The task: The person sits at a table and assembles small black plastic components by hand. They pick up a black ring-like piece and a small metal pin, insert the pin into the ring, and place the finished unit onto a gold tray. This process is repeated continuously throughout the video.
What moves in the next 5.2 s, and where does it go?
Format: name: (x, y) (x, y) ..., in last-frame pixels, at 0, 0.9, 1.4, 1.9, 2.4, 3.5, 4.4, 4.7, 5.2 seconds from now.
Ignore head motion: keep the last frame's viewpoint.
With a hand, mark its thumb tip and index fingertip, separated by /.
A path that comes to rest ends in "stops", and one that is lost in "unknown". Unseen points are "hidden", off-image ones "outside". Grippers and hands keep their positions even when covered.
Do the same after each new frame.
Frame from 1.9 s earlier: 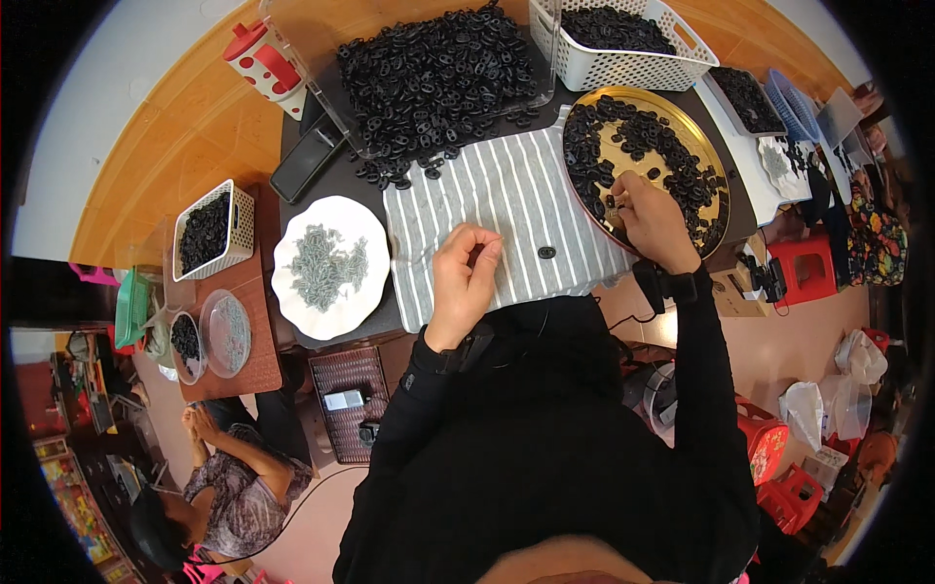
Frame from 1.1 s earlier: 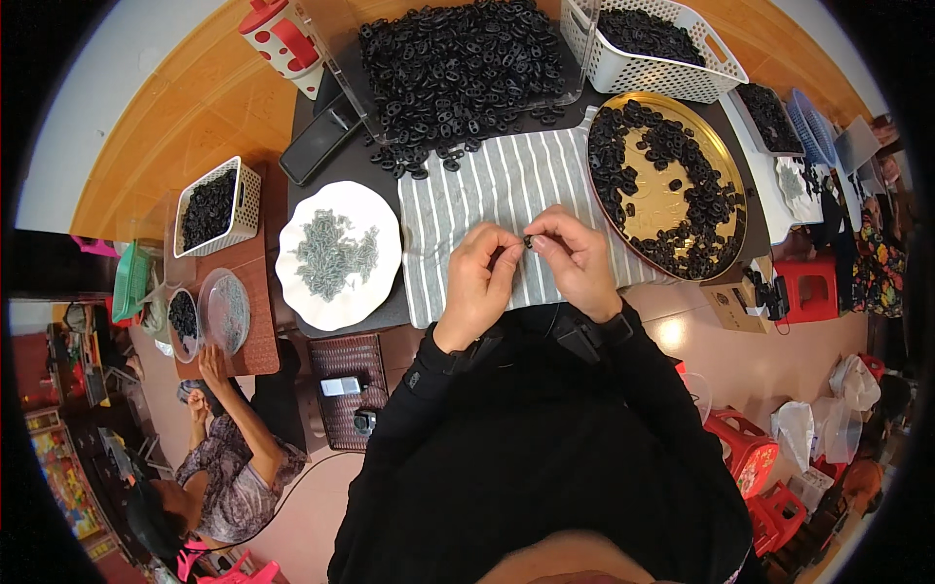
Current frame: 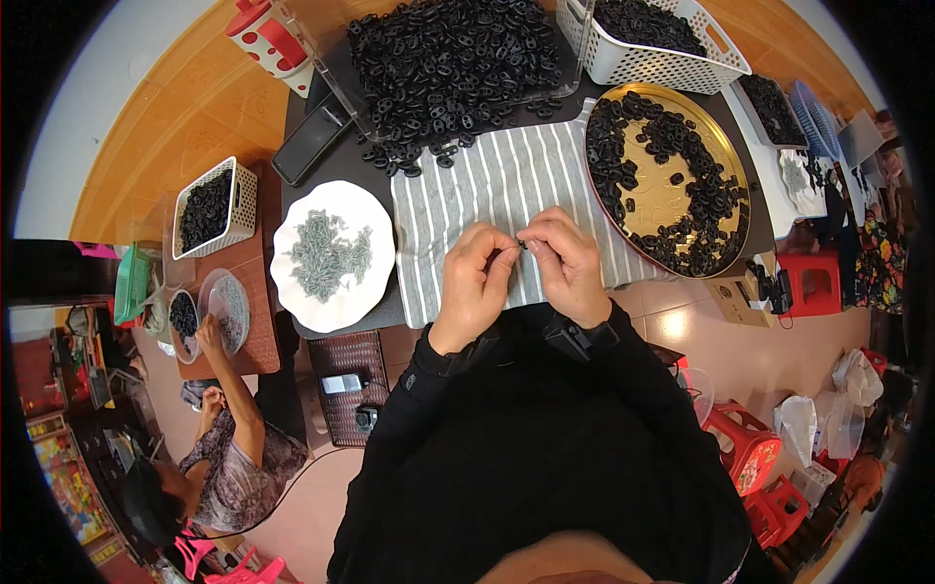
black oval plastic ring: (554, 254) (554, 254) (554, 254) hidden hidden (524, 247) stops
small black plastic insert: (522, 244) (529, 231) (505, 233) (514, 243) stops
small metal pin: hidden (520, 237) (492, 243) (501, 243) (504, 245) hidden hidden hidden hidden
left hand: (510, 250)/(509, 252) (524, 252)/(521, 244) (497, 240)/(498, 239) (504, 244)/(491, 221) (508, 249)/(503, 222) (510, 261)/(516, 231) stops
right hand: (534, 240)/(527, 235) (537, 228)/(529, 219) (570, 224)/(567, 216) (560, 269)/(545, 256) (582, 267)/(579, 263) (532, 236)/(524, 234) (522, 259)/(519, 233) stops

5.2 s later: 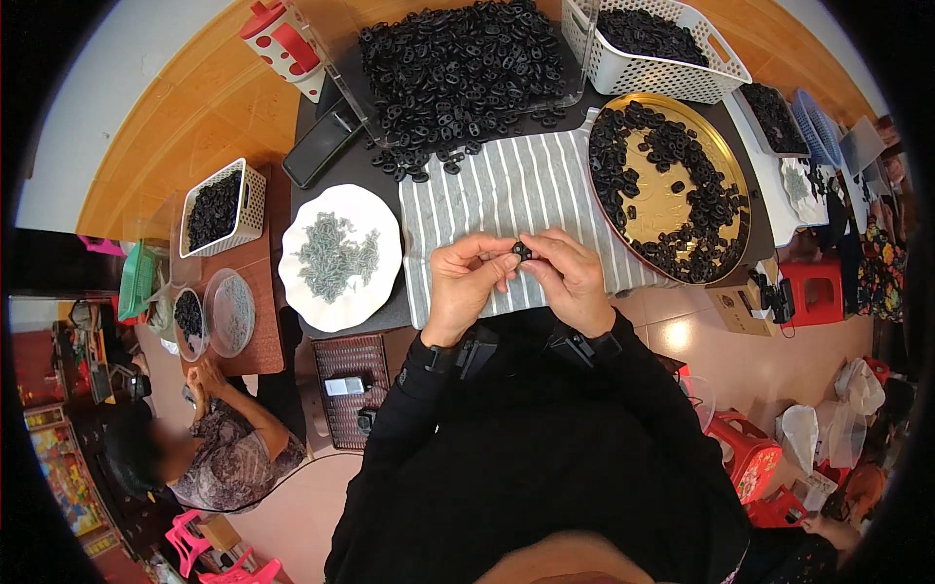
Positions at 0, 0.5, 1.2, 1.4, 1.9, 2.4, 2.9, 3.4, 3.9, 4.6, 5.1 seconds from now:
right hand: (526, 263)/(522, 236) (538, 250)/(530, 238) (536, 247)/(531, 241) (533, 248)/(531, 242) (520, 262)/(521, 235) (522, 259)/(526, 236) (524, 259)/(525, 235) (533, 255)/(525, 237) (524, 262)/(521, 236) stops

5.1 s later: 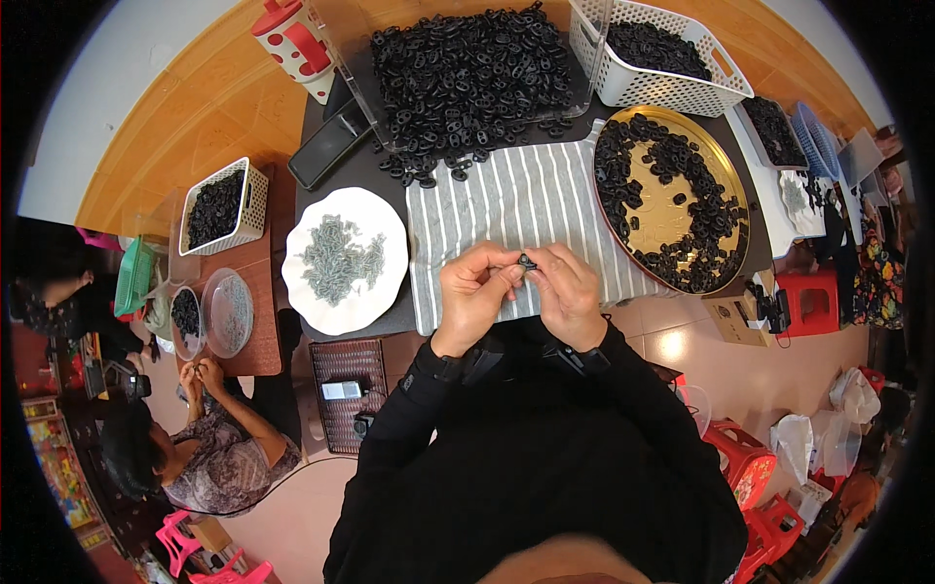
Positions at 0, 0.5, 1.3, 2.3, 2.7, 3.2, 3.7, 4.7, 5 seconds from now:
left hand: (517, 268)/(521, 255) (519, 269)/(524, 258) (518, 264)/(525, 249) (522, 263)/(528, 242) (520, 262)/(528, 244) (523, 265)/(529, 247) (511, 286)/(518, 273) (489, 269)/(491, 265) (527, 260)/(526, 255)
right hand: (535, 272)/(530, 251) (537, 270)/(532, 251) (534, 267)/(531, 249) (674, 191)/(671, 177) (630, 208)/(629, 197) (579, 279)/(584, 272) (650, 236)/(645, 231) (583, 259)/(567, 244) (560, 259)/(548, 245)

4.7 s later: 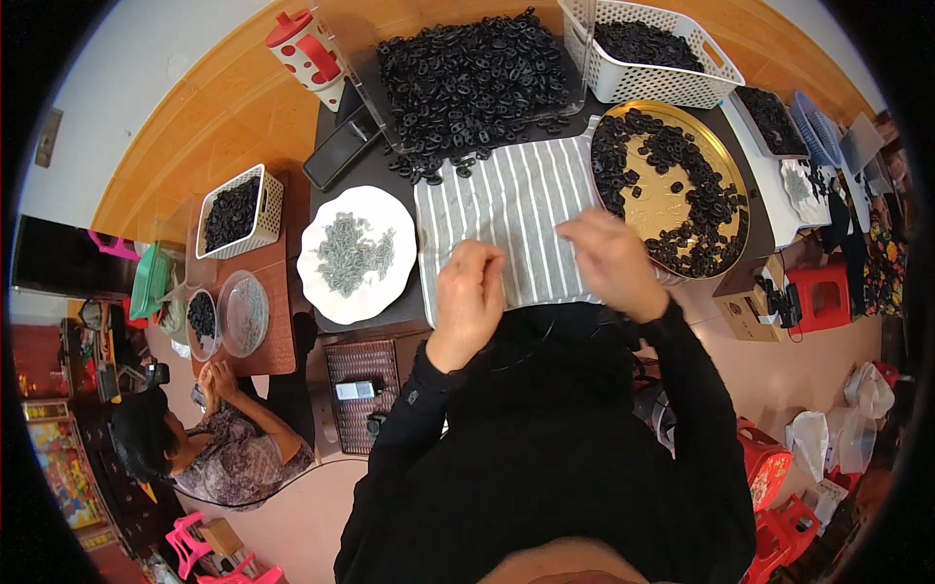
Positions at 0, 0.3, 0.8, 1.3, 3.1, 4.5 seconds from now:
small black plastic insert: hidden (551, 237) (547, 241) (542, 245) (526, 237) (539, 255)
left hand: (494, 259)/(496, 255) (530, 250)/(530, 246) (529, 254)/(527, 236) (532, 258)/(531, 238) (519, 245)/(522, 239) (532, 259)/(527, 230)
right hand: (584, 246)/(567, 232) (563, 249)/(550, 236) (552, 251)/(547, 239) (552, 250)/(548, 232) (601, 237)/(600, 228) (570, 252)/(570, 243)

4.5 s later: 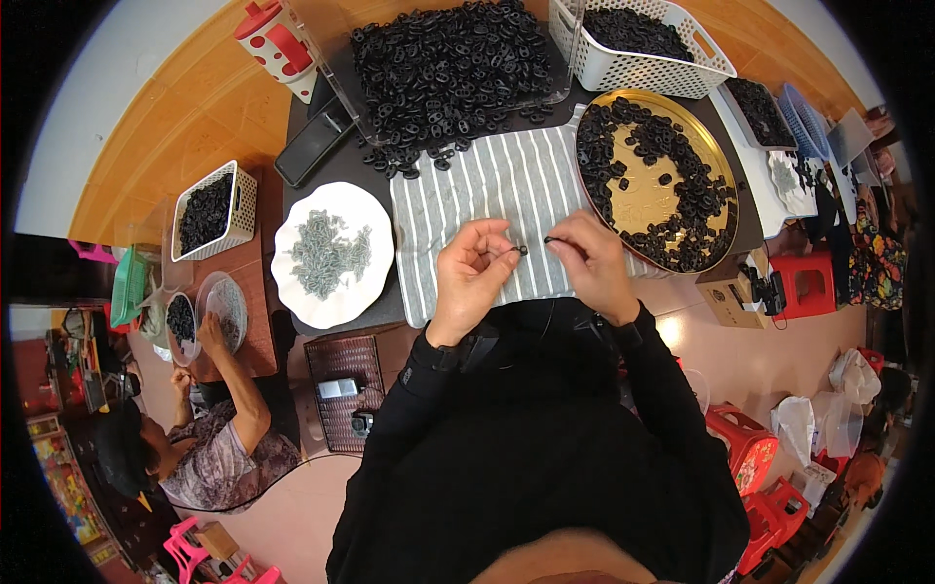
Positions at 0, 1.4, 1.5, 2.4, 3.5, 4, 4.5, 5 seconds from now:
black oval plastic ring: (549, 239) (517, 241) (515, 240) (517, 245) (516, 256) (523, 246) hidden hidden
left hand: (514, 254)/(508, 224) (511, 253)/(513, 230) (509, 250)/(511, 227) (509, 255)/(515, 235) (510, 262)/(515, 248) (513, 253)/(515, 235) (516, 253)/(523, 240) (513, 256)/(520, 243)
right hand: (553, 246)/(553, 237) (521, 254)/(521, 236) (518, 259)/(518, 234) (520, 258)/(518, 234) (520, 264)/(522, 249) (522, 258)/(521, 237) (682, 60)/(680, 48) (620, 184)/(617, 165)

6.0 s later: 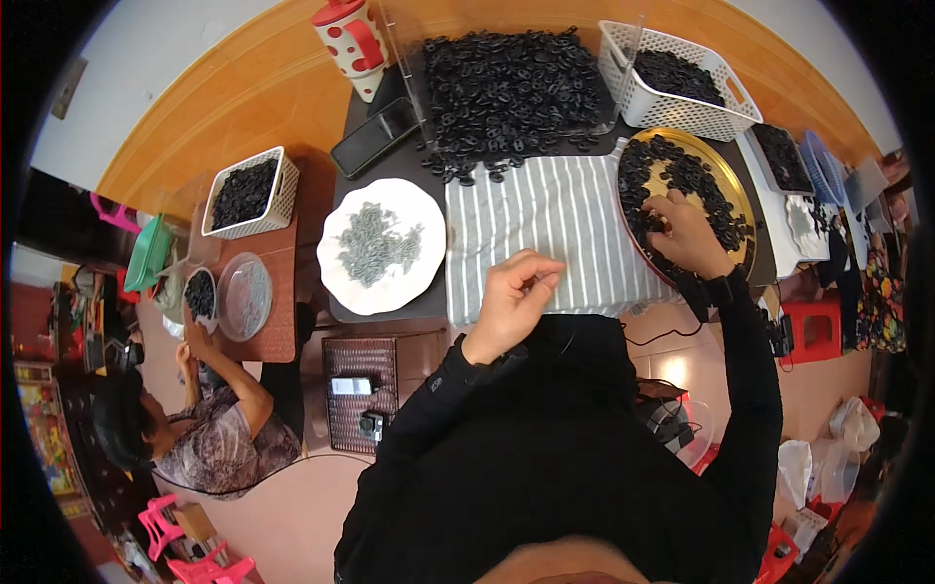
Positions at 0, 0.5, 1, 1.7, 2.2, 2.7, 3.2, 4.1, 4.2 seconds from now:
left hand: (553, 278)/(561, 271) (422, 243)/(424, 231) (477, 240)/(479, 227) (463, 233)/(468, 228) (469, 228)/(475, 220) (544, 255)/(548, 244) (546, 259)/(552, 241) (545, 263)/(548, 231) (546, 263)/(549, 232)
right hand: (657, 233)/(654, 215) (662, 222)/(655, 215) (574, 272)/(561, 255) (578, 261)/(576, 258) (563, 260)/(563, 259) (568, 263)/(564, 255) (567, 267)/(564, 252) (567, 251)/(562, 247) (567, 252)/(562, 248)

